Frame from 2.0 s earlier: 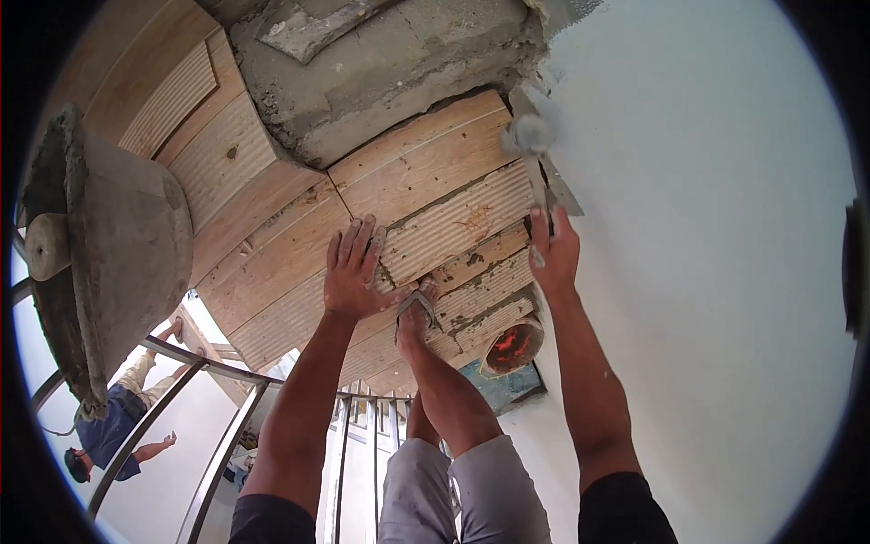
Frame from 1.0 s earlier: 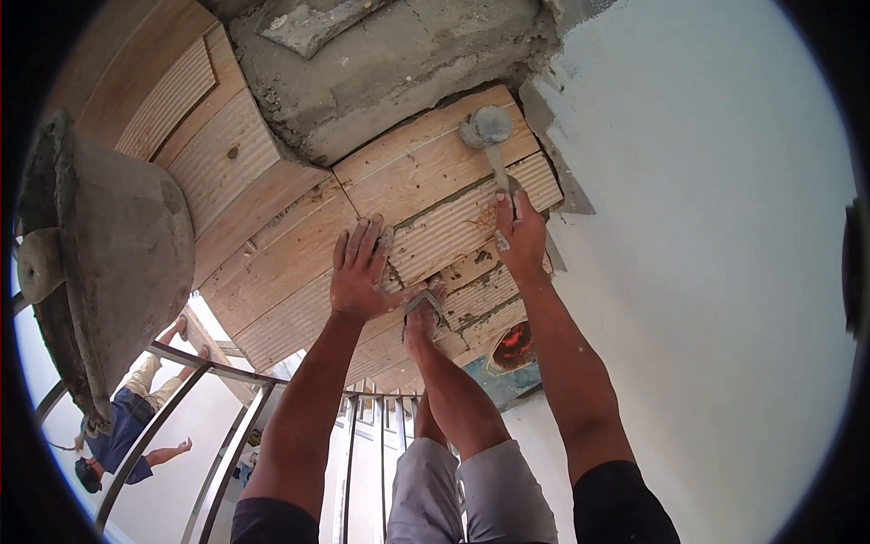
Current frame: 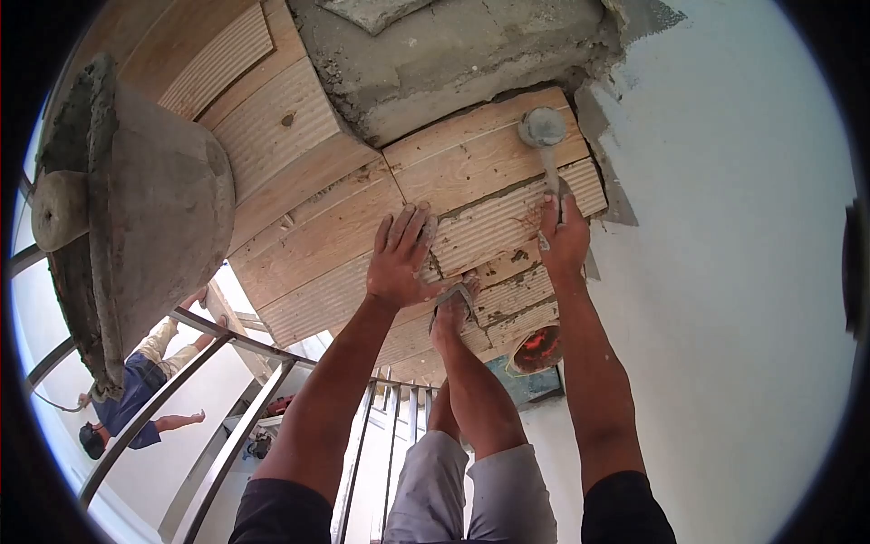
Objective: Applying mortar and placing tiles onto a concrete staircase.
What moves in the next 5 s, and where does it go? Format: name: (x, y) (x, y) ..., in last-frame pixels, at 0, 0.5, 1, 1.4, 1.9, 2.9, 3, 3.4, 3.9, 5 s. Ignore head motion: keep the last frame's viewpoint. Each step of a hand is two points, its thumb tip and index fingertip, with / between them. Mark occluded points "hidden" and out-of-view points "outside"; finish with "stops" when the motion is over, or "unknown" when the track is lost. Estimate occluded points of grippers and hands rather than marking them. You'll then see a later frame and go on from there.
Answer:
rubber mallet: (546, 151) (493, 239) (492, 266) (493, 263) (498, 192) (437, 169) (436, 163) (473, 177) (489, 271) (567, 152)
right hand: (547, 197)/(554, 208) (507, 273)/(512, 268) (501, 300)/(506, 293) (501, 300)/(505, 292) (506, 240)/(509, 222) (461, 212)/(470, 200) (462, 214)/(470, 201) (486, 230)/(491, 219) (498, 295)/(501, 303) (556, 191)/(550, 200)

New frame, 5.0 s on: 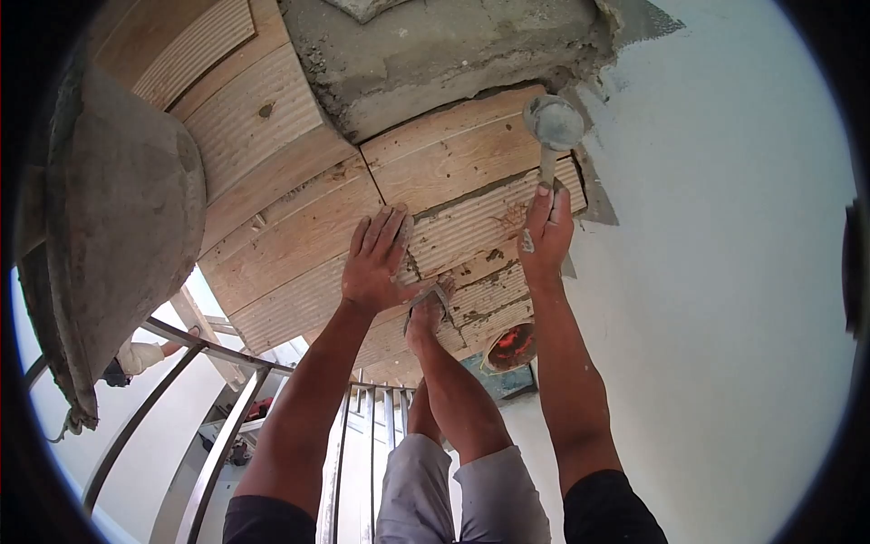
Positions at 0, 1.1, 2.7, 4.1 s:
rubber mallet: (549, 151) (571, 163) (489, 151) (480, 158)
left hand: (432, 281)/(407, 222) (516, 240)/(500, 168) (520, 232)/(497, 170) (519, 235)/(496, 177)
right hand: (538, 190)/(531, 199) (573, 201)/(569, 217) (505, 170)/(510, 174) (504, 185)/(513, 187)

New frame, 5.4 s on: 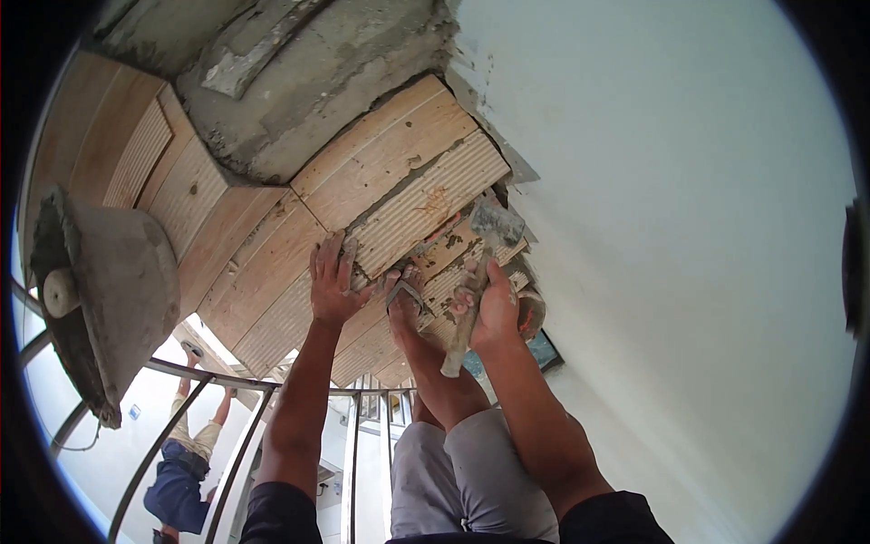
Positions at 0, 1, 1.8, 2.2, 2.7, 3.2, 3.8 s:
rubber mallet: (487, 248) (475, 264) (493, 253) (457, 248) (455, 253) (505, 251) (463, 231)
right hand: (495, 257)/(470, 263) (466, 264)/(464, 273) (472, 245)/(473, 253) (443, 251)/(444, 258) (438, 256)/(436, 262) (481, 287)/(486, 292) (453, 276)/(467, 273)

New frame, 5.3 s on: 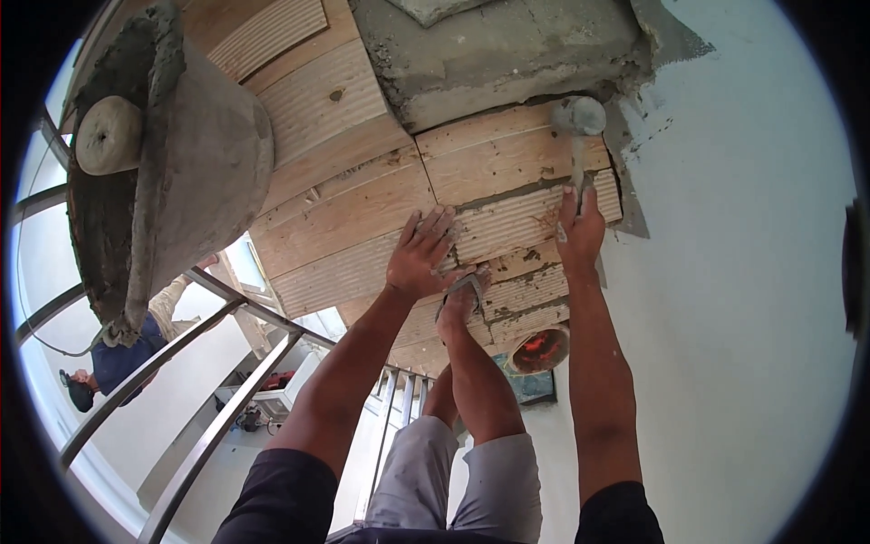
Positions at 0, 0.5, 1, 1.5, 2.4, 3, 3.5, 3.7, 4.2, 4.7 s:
rubber mallet: (579, 141) (526, 152) (522, 152) (585, 257) (577, 268) (573, 279) (574, 273) (566, 272) (552, 313) (549, 347)
left hand: (462, 270)/(455, 229) (465, 272)/(455, 227) (457, 271)/(459, 223) (463, 271)/(458, 225) (457, 269)/(448, 230) (473, 273)/(437, 207) (469, 270)/(443, 218) (472, 271)/(444, 212) (462, 273)/(425, 218) (406, 388)/(390, 367)
right hand: (568, 194)/(575, 191) (523, 201)/(535, 193) (525, 207)/(535, 200) (561, 297)/(556, 292) (571, 281)/(553, 276) (576, 287)/(557, 282) (573, 281)/(556, 277) (565, 281)/(549, 278) (559, 310)/(547, 317) (558, 337)/(546, 347)

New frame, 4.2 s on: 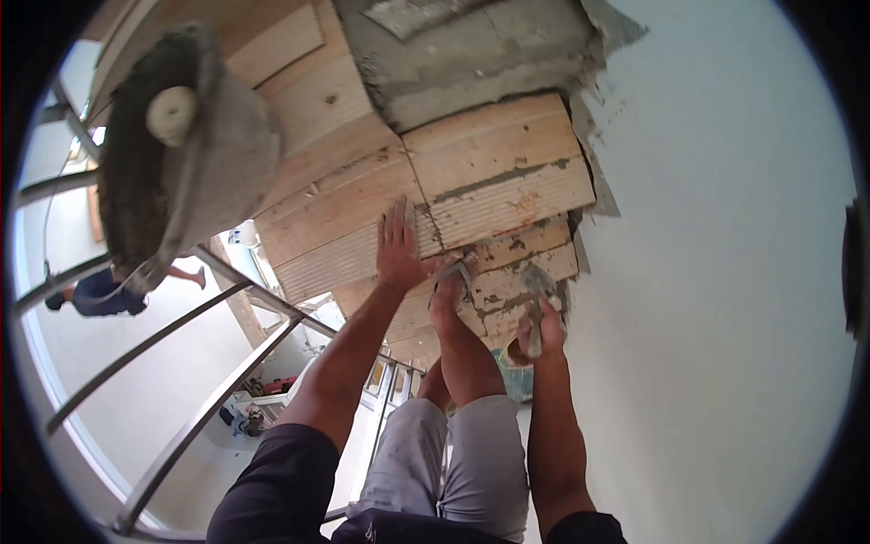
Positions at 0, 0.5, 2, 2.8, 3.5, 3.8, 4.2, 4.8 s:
rubber mallet: (537, 296) (537, 331) (506, 340) (528, 309) (534, 274) (536, 275) (531, 274) (548, 278)
left hand: (449, 258)/(413, 208) (401, 374)/(386, 355) (421, 342)/(403, 347) (414, 361)/(409, 358) (415, 292)/(404, 269) (421, 289)/(407, 270) (432, 293)/(427, 283) (434, 248)/(425, 202)
right hand: (543, 294)/(532, 301) (545, 322)/(534, 331) (500, 358)/(507, 367) (512, 340)/(519, 344) (504, 299)/(517, 298) (512, 294)/(525, 296) (509, 296)/(525, 294) (533, 295)/(533, 294)

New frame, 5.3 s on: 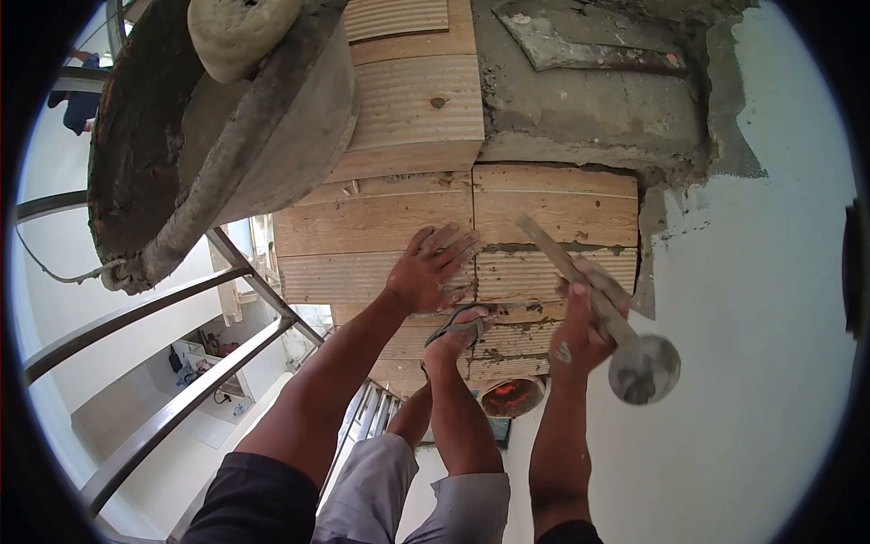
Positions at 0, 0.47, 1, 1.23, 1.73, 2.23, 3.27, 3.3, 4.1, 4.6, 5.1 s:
rubber mallet: (614, 326) (516, 217) (504, 270) (431, 292) (493, 299) (516, 289) (546, 345) (547, 347) (537, 348) stops
mortar-stained spirit level: (491, 310) (491, 310) (491, 310) (491, 310) (491, 310) (491, 310) (491, 310) (491, 310) (470, 307) (463, 359) (478, 371)
right hand: (586, 288)/(599, 280) (513, 234)/(529, 222) (535, 266)/(548, 255) (524, 306)/(534, 295) (530, 286)/(541, 274) (536, 291)/(543, 282) (523, 342)/(533, 331) (521, 341)/(531, 327) (523, 314)/(531, 301) (518, 372)/(529, 361) (525, 392)/(536, 379)

